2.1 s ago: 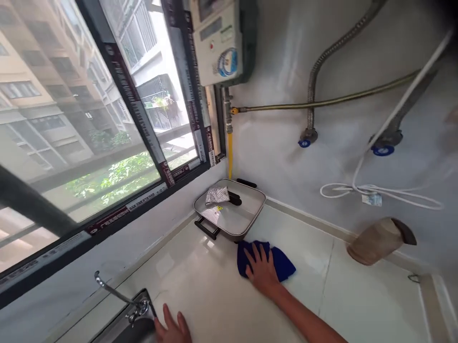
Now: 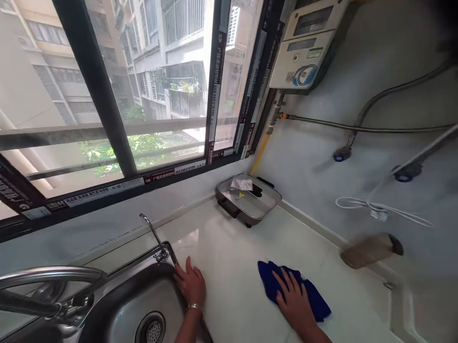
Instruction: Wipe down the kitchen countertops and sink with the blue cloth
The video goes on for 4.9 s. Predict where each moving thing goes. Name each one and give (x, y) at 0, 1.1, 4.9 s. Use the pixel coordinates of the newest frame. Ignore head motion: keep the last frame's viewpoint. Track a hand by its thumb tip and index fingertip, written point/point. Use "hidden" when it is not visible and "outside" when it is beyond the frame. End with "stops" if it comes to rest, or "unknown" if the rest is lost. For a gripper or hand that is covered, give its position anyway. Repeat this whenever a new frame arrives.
blue cloth: (293, 290) (240, 283) (348, 298)
right hand: (279, 291)/(273, 272) (226, 295)/(224, 269) (350, 313)/(329, 286)

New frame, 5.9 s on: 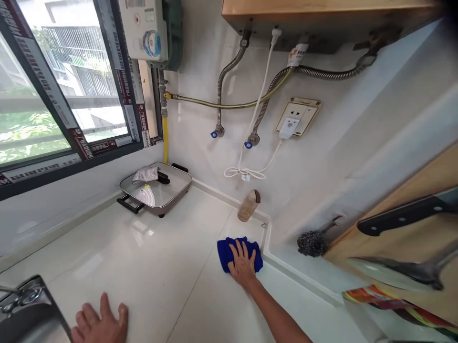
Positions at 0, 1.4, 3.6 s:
blue cloth: (240, 254) outside (179, 239)
left hand: (120, 307)/(103, 298) (95, 291)/(84, 284) unknown
right hand: (233, 264)/(230, 245) outside (171, 248)/(167, 234)

